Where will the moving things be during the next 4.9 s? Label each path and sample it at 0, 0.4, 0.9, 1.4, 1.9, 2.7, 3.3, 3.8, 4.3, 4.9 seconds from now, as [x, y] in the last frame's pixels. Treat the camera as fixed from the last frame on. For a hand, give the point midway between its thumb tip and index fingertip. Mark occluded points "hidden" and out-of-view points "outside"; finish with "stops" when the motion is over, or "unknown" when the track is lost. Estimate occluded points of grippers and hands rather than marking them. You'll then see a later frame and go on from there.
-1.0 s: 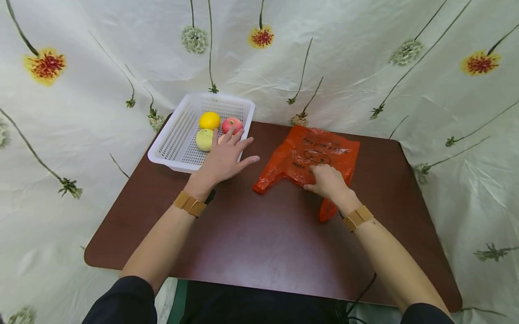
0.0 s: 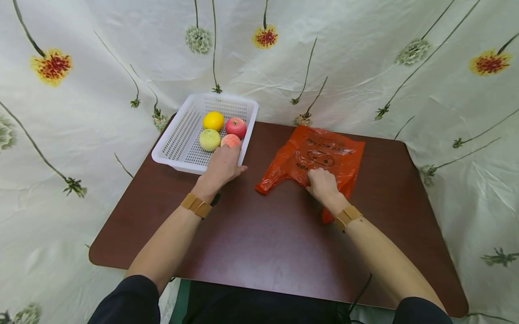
left hand: [233, 160] [232, 162] [232, 163] [232, 162] [232, 162] [233, 162] [232, 165] [236, 160] [267, 185] [258, 184]

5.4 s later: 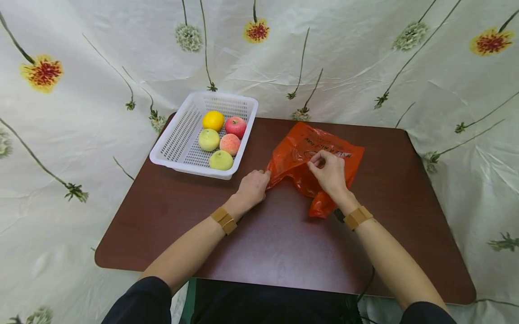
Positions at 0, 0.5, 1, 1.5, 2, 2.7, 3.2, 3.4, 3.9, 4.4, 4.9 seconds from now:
orange plastic bag: [312, 160] [312, 160] [312, 160] [309, 162] [310, 164] [326, 162] [328, 156] stops
white plastic basket: [204, 133] [204, 133] [204, 133] [204, 133] [204, 133] [204, 133] [204, 133] [204, 133] [204, 133] [209, 138] [214, 143]
left hand: [256, 183] [260, 184] [260, 177] [289, 195] [288, 187] [297, 192] [246, 164] [227, 159] [227, 163] [228, 173] [228, 180]
right hand: [300, 162] [302, 158] [302, 157] [299, 154] [308, 148] [331, 135] [334, 135] [331, 135] [331, 135] [329, 134] [327, 133]

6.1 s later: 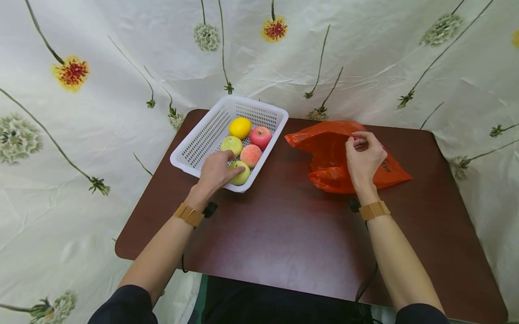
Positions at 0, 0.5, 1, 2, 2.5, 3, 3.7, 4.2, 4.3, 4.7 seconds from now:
pale green pear: [238, 173] [237, 171] [238, 172] [237, 167] [243, 170] [268, 182] [301, 190] [318, 189] [320, 189] [326, 190]
left hand: [229, 164] [233, 172] [232, 173] [231, 162] [238, 162] [255, 168] [281, 174] [294, 177] [296, 178] [299, 179]
right hand: [341, 135] [340, 135] [341, 136] [341, 138] [340, 138] [340, 139] [339, 144] [339, 146] [338, 147] [335, 150]

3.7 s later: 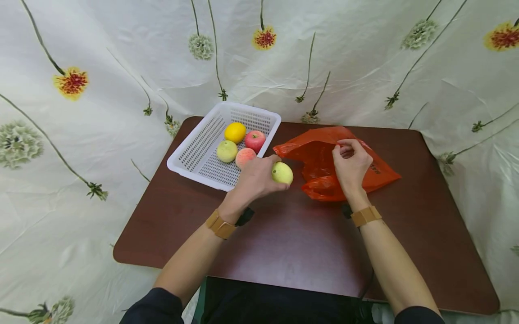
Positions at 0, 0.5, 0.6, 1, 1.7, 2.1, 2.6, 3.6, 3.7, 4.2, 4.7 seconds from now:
orange plastic bag: [329, 163] [330, 163] [330, 164] [329, 166] [325, 169] [324, 169] [322, 170] [323, 173] [323, 173] stops
pale green pear: [281, 175] [295, 176] [297, 177] [300, 179] [304, 179] [306, 178] [307, 177] [311, 177] [311, 177] stops
left hand: [273, 174] [286, 177] [288, 177] [291, 178] [296, 179] [297, 177] [299, 177] [301, 179] [301, 179] [304, 179] [305, 176]
right hand: [328, 143] [329, 146] [328, 147] [325, 149] [320, 153] [318, 154] [315, 155] [312, 160] stops

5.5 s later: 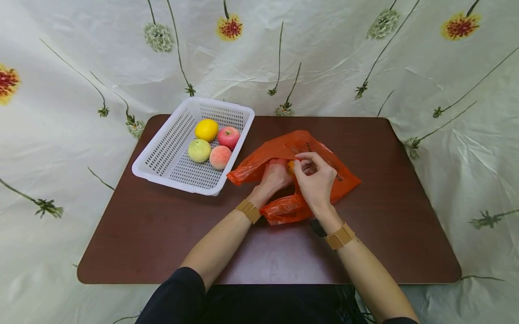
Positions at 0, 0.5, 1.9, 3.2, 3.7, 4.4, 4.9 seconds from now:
left hand: [284, 168] [285, 168] [283, 165] [267, 181] [255, 190] [228, 196] [195, 179]

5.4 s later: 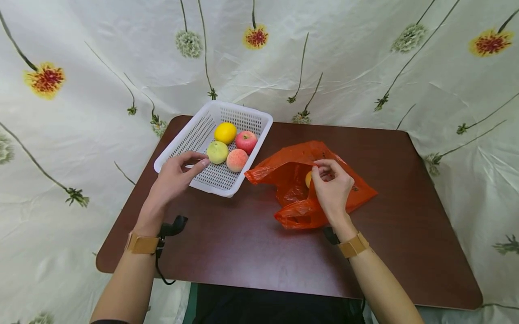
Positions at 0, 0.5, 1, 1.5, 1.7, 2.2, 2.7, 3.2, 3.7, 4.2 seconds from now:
left hand: [198, 161] [197, 150] [196, 146] [199, 144] [201, 145] [201, 149] [201, 148] [204, 142] [208, 145] [212, 150]

